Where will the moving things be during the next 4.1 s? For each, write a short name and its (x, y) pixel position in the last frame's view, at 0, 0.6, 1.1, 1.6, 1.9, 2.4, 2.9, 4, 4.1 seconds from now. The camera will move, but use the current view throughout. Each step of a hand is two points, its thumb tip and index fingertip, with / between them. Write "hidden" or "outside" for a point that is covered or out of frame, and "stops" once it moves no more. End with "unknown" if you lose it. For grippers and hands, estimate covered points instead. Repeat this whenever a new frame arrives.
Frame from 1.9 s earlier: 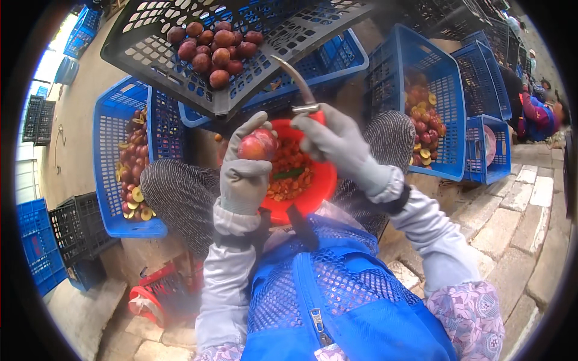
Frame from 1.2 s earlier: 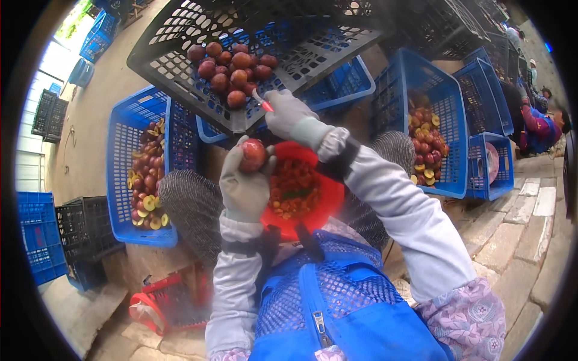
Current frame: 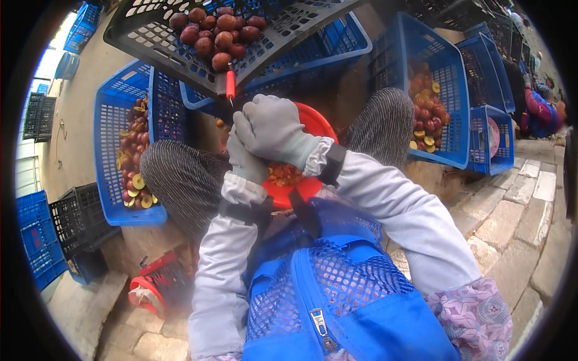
red-handled curved knife: (230, 81) (230, 81) (230, 81) (230, 81) (244, 81) (270, 82) (298, 76) (296, 83) (298, 90)
orange-red plum: (224, 40) (224, 40) (224, 40) (224, 40) (224, 40) (225, 54) (228, 75) (253, 136) (247, 138)
left hand: (268, 130)/(257, 122) (286, 158)/(281, 137) (265, 118)/(300, 135) (96, 149)/(88, 138) (201, 37)/(197, 31) (228, 51)/(215, 40) (203, 58)/(243, 50) (236, 115)/(256, 109) (229, 117)/(254, 111)
right hand: (240, 117)/(255, 122) (246, 142)/(258, 137) (286, 71)/(272, 101) (417, 48)/(419, 46) (219, 95)/(226, 84) (298, 106)/(285, 92) (313, 86)/(293, 80) (295, 98)/(290, 113) (299, 103)/(293, 119)

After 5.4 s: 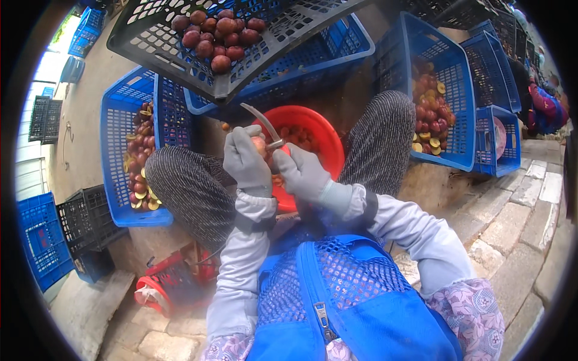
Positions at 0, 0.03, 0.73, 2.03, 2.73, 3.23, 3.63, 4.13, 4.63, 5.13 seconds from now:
red-handled curved knife: (277, 142) (278, 141) (297, 121) (288, 148) (295, 157) (296, 157) (297, 162) (331, 146) (268, 111) (247, 106)
orange-red plum: (256, 147) (256, 146) (255, 134) (271, 142) (257, 155) (258, 152) (260, 155) (234, 142) (240, 146) (245, 150)
left hand: (234, 129)/(253, 130) (234, 129)/(253, 129) (256, 143)/(261, 116) (281, 145)/(291, 131) (272, 159)/(253, 131) (268, 152)/(255, 134) (278, 162)/(246, 128) (248, 158)/(231, 125) (252, 131)/(246, 120) (228, 140)/(240, 132)
right hand: (275, 151)/(274, 160) (276, 150)/(274, 162) (311, 122)/(302, 146) (296, 160)/(300, 165) (300, 169)/(310, 169) (298, 166)/(306, 174) (301, 170)/(310, 174) (331, 157)/(330, 157) (259, 123)/(261, 131) (250, 111)/(255, 114)

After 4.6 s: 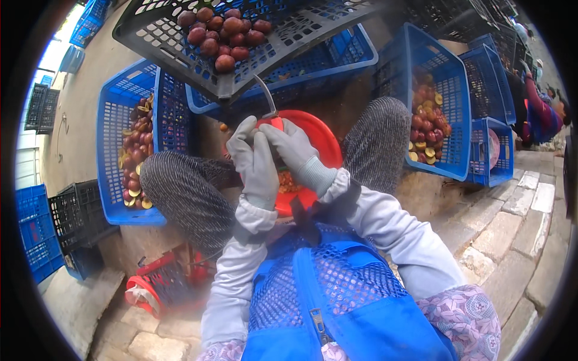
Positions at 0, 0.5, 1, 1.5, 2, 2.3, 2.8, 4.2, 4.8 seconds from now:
red-handled curved knife: (273, 115) (252, 109) (233, 93) stops
orange-red plum: (242, 149) (246, 153) (233, 141) hidden hidden hidden hidden (279, 208) (152, 181)
left hand: (257, 133)/(251, 122) (231, 142)/(242, 134) (235, 140)/(222, 118) (238, 134)/(243, 122) (273, 172)/(268, 164) (292, 210)/(284, 187) (298, 220)/(295, 202) (302, 197)/(298, 170) (145, 171)/(147, 156)
right hand: (264, 126)/(265, 134) (256, 114)/(260, 116) (244, 84)/(247, 79) (232, 128)/(246, 132) (254, 164)/(263, 168) (261, 196)/(269, 195) (269, 223)/(271, 215) (284, 199)/(272, 174) (396, 133)/(404, 128)

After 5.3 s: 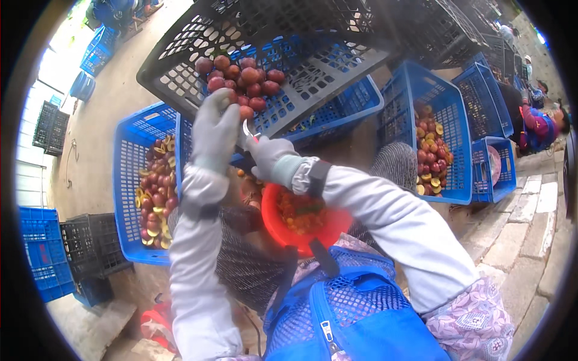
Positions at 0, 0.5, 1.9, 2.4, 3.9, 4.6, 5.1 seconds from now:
red-handled curved knife: (253, 139) (361, 134) (319, 199) (304, 206) (305, 211) (309, 215) (311, 211)
red plum: (245, 113) hidden (284, 202) (284, 209) (282, 202) (287, 207) (290, 205)
left hand: (230, 109)/(222, 93) (256, 113)/(239, 106) (264, 196)/(292, 179) (263, 195)/(288, 188) (260, 201)/(286, 185) (274, 206)/(297, 189) (298, 208)/(303, 192)
right hand: (258, 168)/(256, 145) (351, 156)/(340, 147) (330, 205)/(318, 219) (310, 216)/(315, 215) (309, 221)/(310, 225) (312, 225)/(311, 225) (317, 222)/(318, 223)

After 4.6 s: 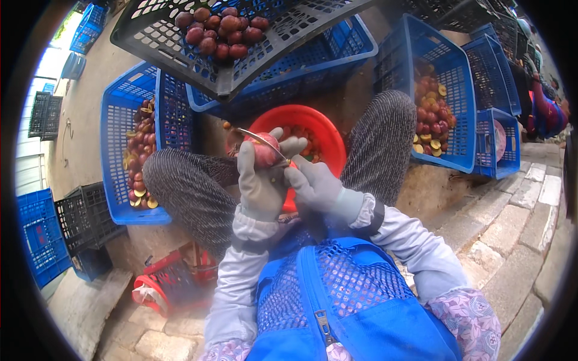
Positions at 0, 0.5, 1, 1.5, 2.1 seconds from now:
left hand: (243, 146)/(274, 130) (270, 149)/(280, 133) (264, 151)/(273, 129) (263, 155)/(253, 127) (274, 170)/(261, 128)
right hand: (288, 172)/(290, 172) (295, 167)/(297, 171) (294, 166)/(300, 165) (295, 168)/(303, 171) (303, 169)/(310, 164)

